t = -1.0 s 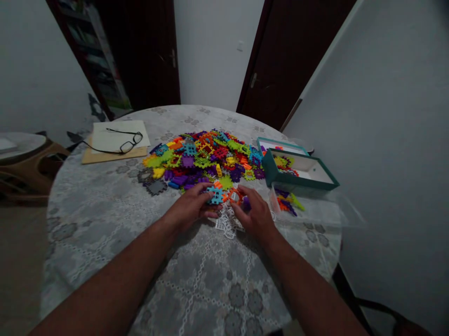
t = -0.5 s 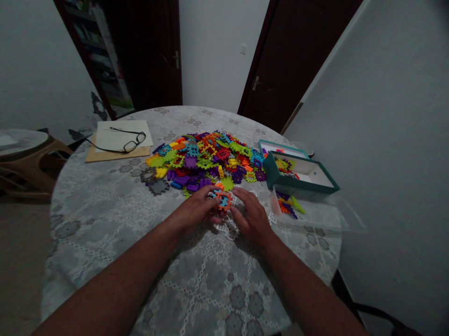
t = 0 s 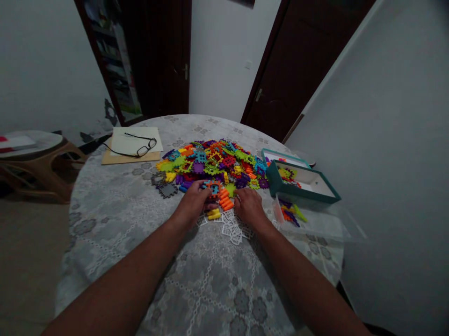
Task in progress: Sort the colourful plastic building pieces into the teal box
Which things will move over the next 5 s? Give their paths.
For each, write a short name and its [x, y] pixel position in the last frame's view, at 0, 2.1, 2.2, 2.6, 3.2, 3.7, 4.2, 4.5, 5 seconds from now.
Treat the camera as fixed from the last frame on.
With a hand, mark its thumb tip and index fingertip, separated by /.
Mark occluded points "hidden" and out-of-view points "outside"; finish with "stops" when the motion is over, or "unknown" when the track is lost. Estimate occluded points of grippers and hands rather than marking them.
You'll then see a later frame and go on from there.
stack of flat blue, orange and green pieces: [213, 189] [228, 198] [238, 193] [304, 167] hidden hidden hidden hidden hidden
yellow ribbed piece: [213, 215] [213, 215] [213, 215] [213, 215] [213, 215] [214, 214] [218, 216] [221, 211] [225, 196]
left hand: [213, 190]/[211, 182] [230, 202]/[223, 179] unknown
right hand: [237, 199]/[234, 195] [228, 201]/[228, 202] [239, 194]/[239, 192] [305, 171]/[303, 161] [306, 183]/[300, 175] [253, 215]/[251, 203] [251, 214]/[248, 209] [251, 212]/[247, 206] [243, 203]/[241, 193]

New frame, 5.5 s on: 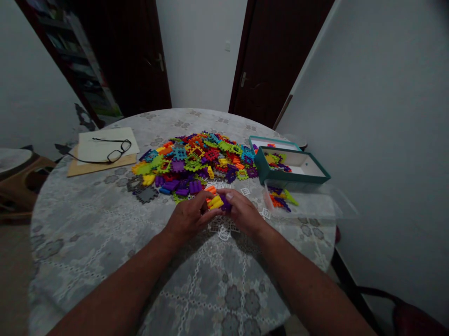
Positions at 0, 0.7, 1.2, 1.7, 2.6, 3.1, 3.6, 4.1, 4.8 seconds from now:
left hand: [218, 210]/[213, 201] [213, 212]/[215, 198] [215, 214]/[218, 195] [214, 210]/[215, 193] [199, 200]/[199, 195] [199, 204]/[200, 196] [192, 201]/[196, 195] [199, 210]/[200, 201] [200, 208]/[201, 199]
right hand: [224, 196]/[218, 193] [211, 207]/[213, 185] [214, 207]/[216, 183] [221, 202]/[220, 195] [273, 143]/[272, 137] [246, 160]/[241, 159] [207, 206]/[211, 187] [214, 198]/[210, 184] [210, 201]/[207, 200]

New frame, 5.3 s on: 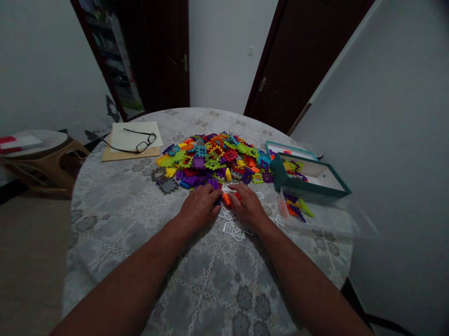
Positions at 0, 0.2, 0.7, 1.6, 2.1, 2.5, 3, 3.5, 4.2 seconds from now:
orange ribbed pieces: [228, 199] [226, 201] [230, 198] [229, 197] [228, 194] [248, 185] [291, 141] hidden hidden
left hand: [218, 206]/[222, 195] [220, 206]/[223, 197] [224, 207]/[226, 197] [227, 203]/[232, 192] [228, 200]/[231, 188] [224, 196]/[227, 188] [216, 193]/[218, 190] [209, 192]/[211, 189] [215, 206]/[214, 197]
right hand: [231, 195]/[226, 188] [225, 200]/[220, 193] [227, 200]/[220, 191] [232, 192]/[224, 190] [229, 197]/[225, 190] [250, 191]/[244, 182] [289, 145]/[289, 142] [291, 140]/[290, 137] [224, 203]/[223, 188]

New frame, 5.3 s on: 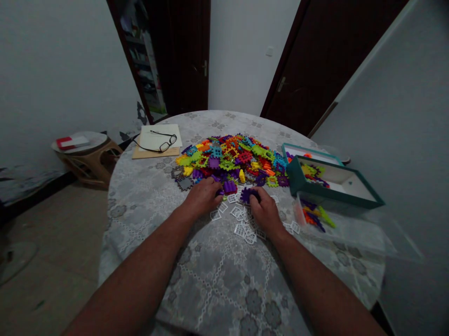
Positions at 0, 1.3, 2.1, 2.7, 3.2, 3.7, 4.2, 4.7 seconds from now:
dark purple square piece: [248, 196] [249, 195] [321, 166] hidden hidden hidden hidden hidden
bunch of purple ribbed pieces: [220, 192] [224, 191] [227, 191] [227, 195] [232, 201] [239, 204] [252, 197] [255, 199]
purple ribbed piece: [229, 188] [229, 188] [229, 188] [229, 188] [229, 188] [229, 188] [236, 188] [242, 196]
left hand: [220, 197]/[221, 191] [227, 194]/[230, 192] [229, 195]/[229, 193] [227, 203]/[229, 193] [228, 204]/[231, 195] [232, 200]/[236, 195] [232, 194]/[233, 189] [236, 195]/[238, 197]
right hand: [252, 196]/[248, 191] [252, 195]/[248, 187] [324, 168]/[316, 163] [323, 179]/[317, 176] [249, 208]/[244, 202] [239, 209]/[236, 202] [256, 197]/[249, 195] [262, 194]/[256, 196]

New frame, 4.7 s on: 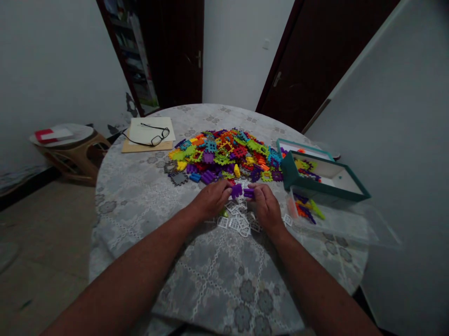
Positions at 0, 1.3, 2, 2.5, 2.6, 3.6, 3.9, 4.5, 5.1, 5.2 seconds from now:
bunch of purple ribbed pieces: [249, 194] [247, 202] [248, 199] [243, 199] [246, 198] [272, 182] [302, 135] [287, 148] stops
purple and blue ribbed pieces: [206, 176] [223, 191] [229, 186] [236, 200] [237, 199] [267, 179] [300, 135] hidden hidden hidden
left hand: [230, 190]/[232, 192] [216, 197]/[222, 187] [229, 194]/[232, 180] [240, 206]/[246, 192] [240, 206]/[247, 191] [243, 209]/[246, 190] [232, 194]/[236, 191] [223, 191]/[225, 190] [222, 211]/[227, 200] [220, 212]/[226, 202]
right hand: [256, 188]/[250, 190] [246, 191]/[246, 196] [250, 189]/[249, 190] [251, 190]/[244, 189] [241, 198]/[241, 192] [262, 183]/[266, 170] [291, 140]/[302, 127] [300, 139]/[304, 131] [237, 200]/[227, 187] [235, 201]/[224, 187]

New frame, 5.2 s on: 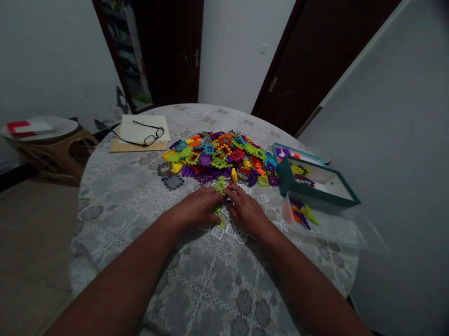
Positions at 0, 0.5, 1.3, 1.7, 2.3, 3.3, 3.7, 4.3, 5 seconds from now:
lime green flat piece: [220, 217] [218, 216] [219, 195] [201, 173] [204, 179] [216, 182] [218, 177] [217, 178] [222, 183]
red square piece: [233, 189] [233, 189] [233, 189] [233, 189] [233, 189] [235, 191] [235, 187] [244, 189] [241, 191]
left hand: [217, 218]/[224, 207] [215, 217]/[219, 209] [223, 205]/[228, 196] [203, 176]/[204, 167] [214, 179]/[212, 173] [219, 183]/[217, 175] [218, 180]/[216, 176] [219, 181]/[216, 176] [224, 185]/[221, 181]
right hand: [232, 205]/[221, 191] [236, 209]/[230, 198] [224, 210]/[221, 196] [225, 205]/[223, 191] [225, 207]/[221, 204] [234, 194]/[236, 189] [238, 193]/[235, 191] [249, 187]/[248, 186] [245, 190]/[246, 185]

